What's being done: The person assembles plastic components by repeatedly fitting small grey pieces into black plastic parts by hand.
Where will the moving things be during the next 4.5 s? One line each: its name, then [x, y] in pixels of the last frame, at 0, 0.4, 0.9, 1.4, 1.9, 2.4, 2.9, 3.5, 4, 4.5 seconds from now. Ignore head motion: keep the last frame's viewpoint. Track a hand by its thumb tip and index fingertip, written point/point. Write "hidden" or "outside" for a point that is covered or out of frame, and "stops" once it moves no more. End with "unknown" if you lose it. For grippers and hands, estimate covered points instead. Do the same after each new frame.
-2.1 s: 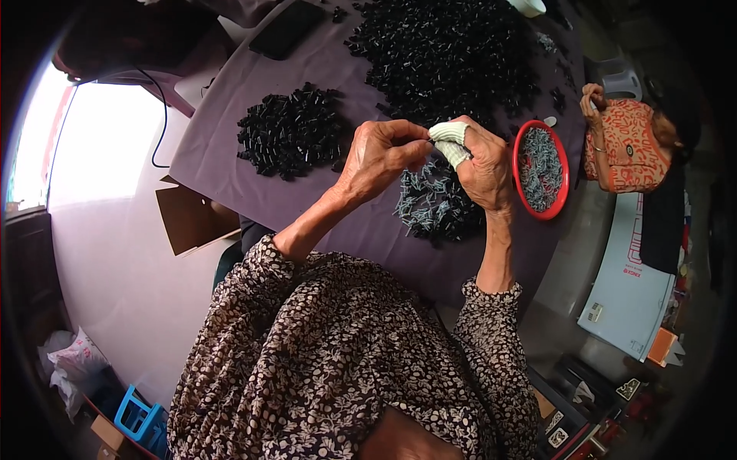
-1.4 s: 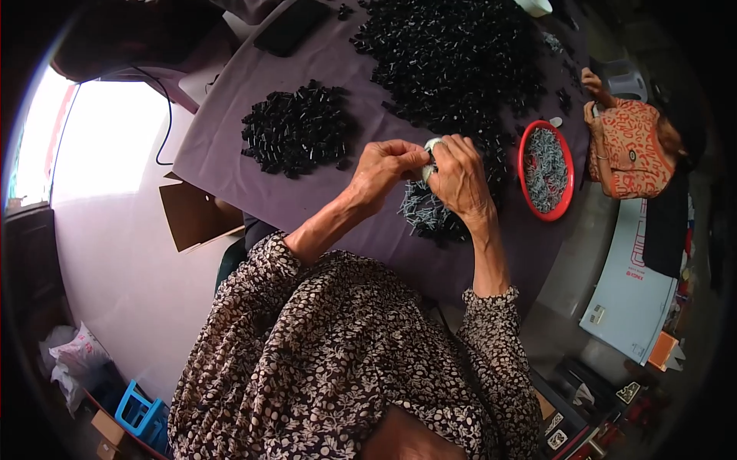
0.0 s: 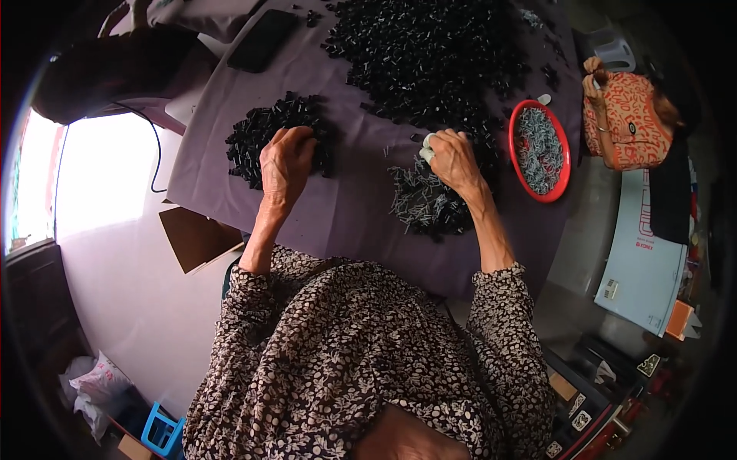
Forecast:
small black plastic insert: hidden hidden [367, 129] [362, 133] [374, 144] [382, 142] [391, 145] [395, 168] [377, 151] [401, 143]
left hand: [310, 141]/[308, 128] [391, 145]/[390, 135] [360, 128]/[363, 128] [353, 128]/[355, 126] [371, 140]/[373, 132] [378, 140]/[381, 136] [385, 148]/[388, 141] [389, 171]/[392, 165] [376, 155]/[378, 152] [397, 144]/[401, 141]
right hand: [432, 149]/[433, 146] [425, 139]/[420, 137] [395, 143]/[391, 140] [396, 145]/[400, 148] [415, 138]/[406, 129] [400, 146]/[397, 145] [403, 145]/[394, 124] [402, 166]/[397, 147] [419, 134]/[418, 125] [421, 144]/[421, 134]

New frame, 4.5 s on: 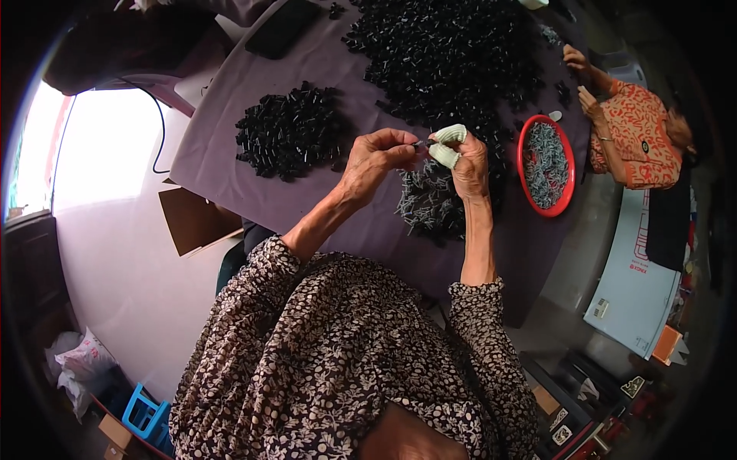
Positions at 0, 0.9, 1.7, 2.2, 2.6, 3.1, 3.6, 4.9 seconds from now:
small black plastic insert: [416, 145] [415, 134] [423, 136] [421, 136] [420, 136] [434, 142] [433, 137] hidden
black plastic shell: [431, 143] [422, 136] [430, 132] [441, 132] [449, 132] [440, 138] [440, 132] [424, 144]
left hand: [412, 146]/[416, 143] [411, 137]/[416, 132] [419, 140]/[424, 135] [416, 136]/[421, 136] [415, 138]/[420, 137] [431, 143]/[434, 140] [429, 140]/[433, 133] [417, 144]/[419, 141]
right hand: [435, 148]/[436, 138] [431, 148]/[430, 134] [438, 139]/[434, 126] [438, 157]/[427, 134] [451, 138]/[442, 126] [455, 140]/[436, 127] [448, 140]/[441, 126] [426, 156]/[432, 137]

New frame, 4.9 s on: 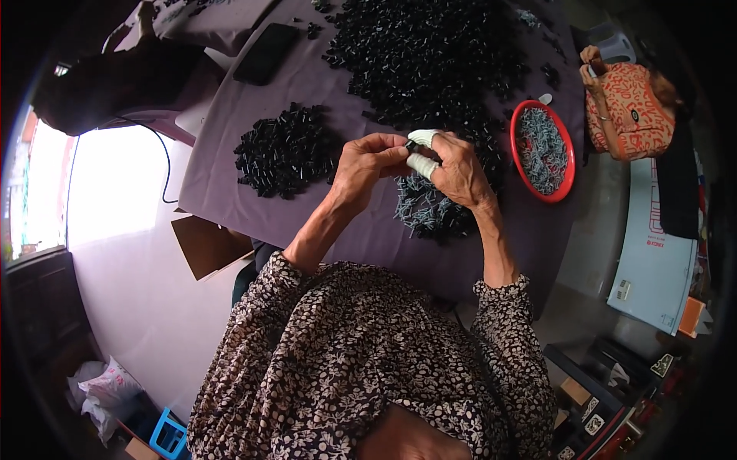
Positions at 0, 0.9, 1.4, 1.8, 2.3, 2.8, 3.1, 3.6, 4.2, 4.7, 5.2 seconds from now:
small black plastic insert: hidden hidden hidden hidden hidden hidden [393, 145] [387, 145] [406, 157] [416, 173] [404, 164]
small grey pin: hidden hidden hidden hidden hidden hidden hidden [398, 148] [409, 157] [409, 160] [409, 163]
left hand: [404, 147]/[406, 144] [406, 175]/[408, 178] [408, 192]/[408, 194] [386, 173]/[387, 174] [318, 141]/[309, 128] [405, 145]/[406, 143] [385, 140]/[389, 141] [381, 145]/[384, 142] [399, 170]/[407, 161] [406, 181]/[415, 173] [402, 167]/[405, 165]
right hand: [415, 158]/[418, 138] [414, 183]/[418, 177] [415, 194]/[420, 192] [405, 174]/[416, 159] [421, 133]/[428, 132] [415, 150]/[416, 142] [411, 148]/[408, 142] [405, 153]/[403, 146] [413, 173]/[406, 151] [427, 178]/[416, 160] [436, 147]/[433, 140]

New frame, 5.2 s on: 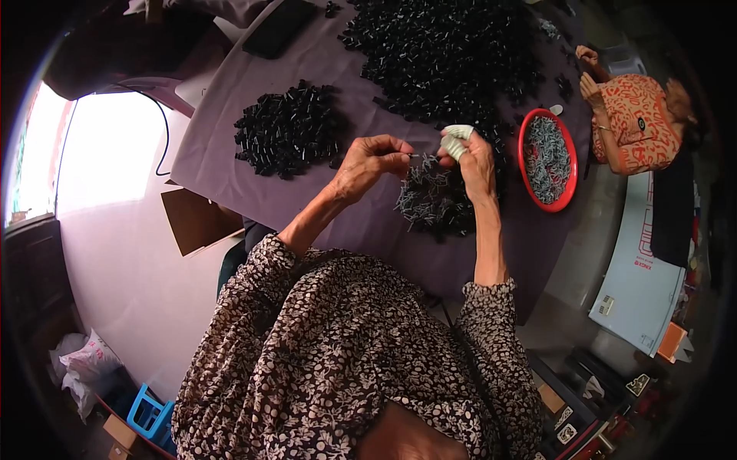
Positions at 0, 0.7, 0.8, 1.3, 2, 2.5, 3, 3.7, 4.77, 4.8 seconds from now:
small black plastic insert: [410, 155] [402, 138] [407, 137] [418, 133] [426, 134] [432, 141] hidden hidden hidden hidden
black plastic shell: [443, 133] [431, 123] [431, 127] [426, 130] [438, 130] [435, 140] [423, 131] [433, 163] hidden hidden
small grey pin: [416, 155] [406, 135] [412, 134] [419, 133] [431, 133] hidden hidden hidden hidden hidden
left hand: [408, 159]/[411, 156] [398, 140]/[400, 137] [403, 138]/[404, 135] [415, 133]/[418, 130] [421, 137]/[425, 134] [425, 145]/[427, 138] [419, 136]/[420, 138] [426, 157]/[426, 159] [407, 195]/[407, 197] [400, 186]/[400, 185]
right hand: [443, 142]/[440, 135] [435, 127]/[430, 124] [440, 128]/[433, 124] [441, 137]/[438, 129] [450, 132]/[442, 118] [440, 139]/[437, 124] [428, 146]/[437, 122] [438, 165]/[438, 160] [421, 201]/[434, 196] [430, 195]/[440, 190]

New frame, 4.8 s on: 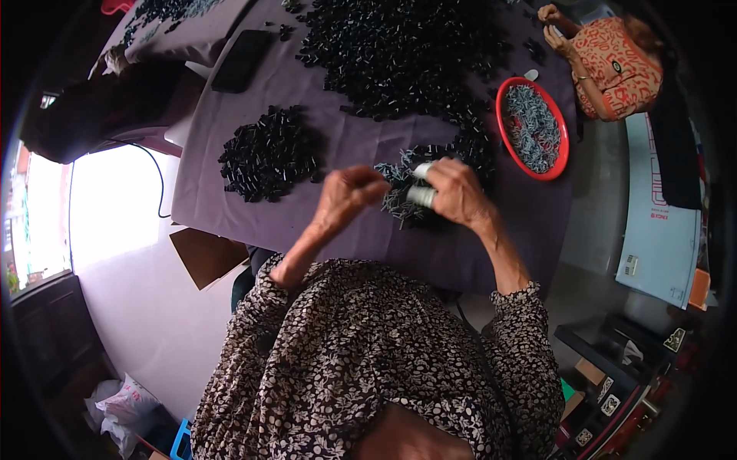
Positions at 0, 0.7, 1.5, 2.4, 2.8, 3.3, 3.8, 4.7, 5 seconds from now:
small black plastic insert: hidden hidden hidden [362, 140] [372, 141] [381, 142] [376, 138] [394, 176] [395, 183]
left hand: [384, 187]/[384, 186] [298, 150]/[295, 141] [389, 134]/[388, 130] [356, 132]/[362, 135] [363, 138]/[372, 130] [379, 147]/[382, 138] [366, 135]/[374, 132] [386, 175]/[389, 174] [390, 189]/[391, 187]
right hand: [418, 191]/[427, 183] [436, 133]/[430, 126] [421, 142]/[415, 137] [398, 144]/[401, 146] [405, 140]/[400, 130] [399, 143]/[389, 128] [392, 144]/[384, 122] [405, 180]/[396, 161] [405, 187]/[396, 168]

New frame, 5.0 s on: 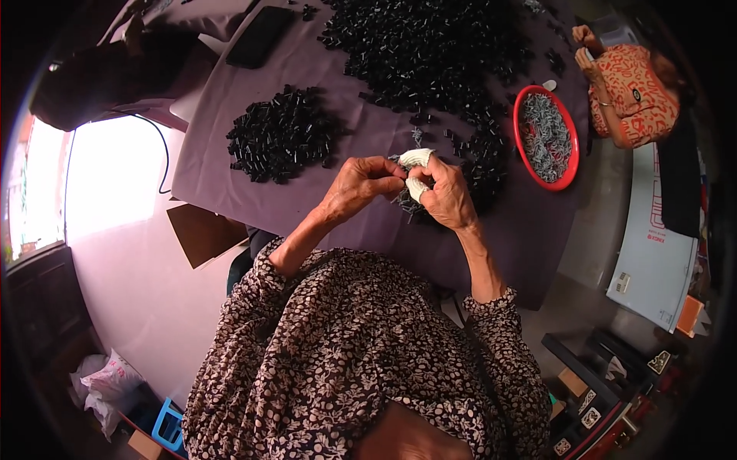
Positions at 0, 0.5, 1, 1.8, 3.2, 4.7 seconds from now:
small black plastic insert: [405, 176] [401, 151] [407, 133] [436, 117] [431, 118] hidden
black plastic shell: hidden hidden hidden [452, 110] [446, 114] [417, 115]
small grey pin: hidden [405, 149] [412, 131] [441, 114] [437, 115] hidden
left hand: [401, 181]/[402, 180] [397, 154]/[397, 152] [403, 135]/[403, 134] [435, 122]/[436, 118] [426, 124]/[428, 120] [412, 122]/[415, 124]
right hand: [415, 180]/[408, 161] [444, 122]/[441, 113] [440, 112]/[440, 110] [472, 113]/[454, 103] [456, 118]/[451, 103] [422, 136]/[427, 108]

